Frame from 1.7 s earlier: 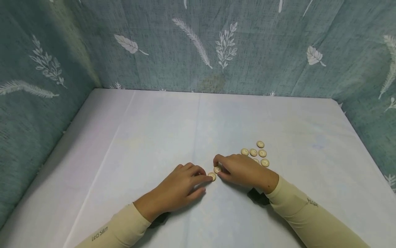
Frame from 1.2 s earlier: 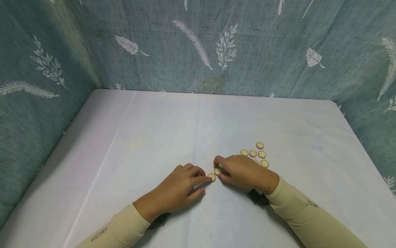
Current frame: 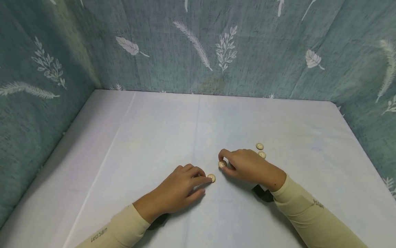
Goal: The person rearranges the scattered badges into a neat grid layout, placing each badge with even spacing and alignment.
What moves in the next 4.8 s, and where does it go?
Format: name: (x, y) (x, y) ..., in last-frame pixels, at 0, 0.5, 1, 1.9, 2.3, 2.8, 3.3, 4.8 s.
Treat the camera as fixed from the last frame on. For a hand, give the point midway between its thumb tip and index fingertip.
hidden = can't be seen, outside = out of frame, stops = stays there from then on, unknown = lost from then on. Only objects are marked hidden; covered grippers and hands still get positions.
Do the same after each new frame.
round cream badge: (222, 165) (225, 161) (226, 159) (230, 155) (235, 150) (237, 145) (239, 144) (246, 139)
right hand: (216, 163) (219, 161) (220, 159) (224, 155) (228, 151) (231, 147) (234, 145) (240, 141)

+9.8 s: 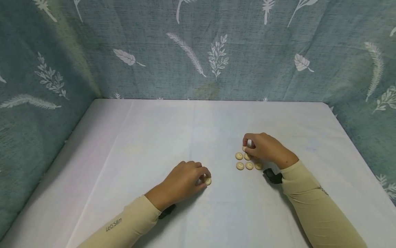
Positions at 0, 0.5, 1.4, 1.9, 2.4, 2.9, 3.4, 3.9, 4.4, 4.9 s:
round cream badge: (207, 180) (208, 181) (215, 167) (223, 157) (229, 152) (234, 149) (237, 148) stops
left hand: (202, 181) (203, 181) (210, 167) (218, 156) (224, 151) (230, 148) (232, 146) stops

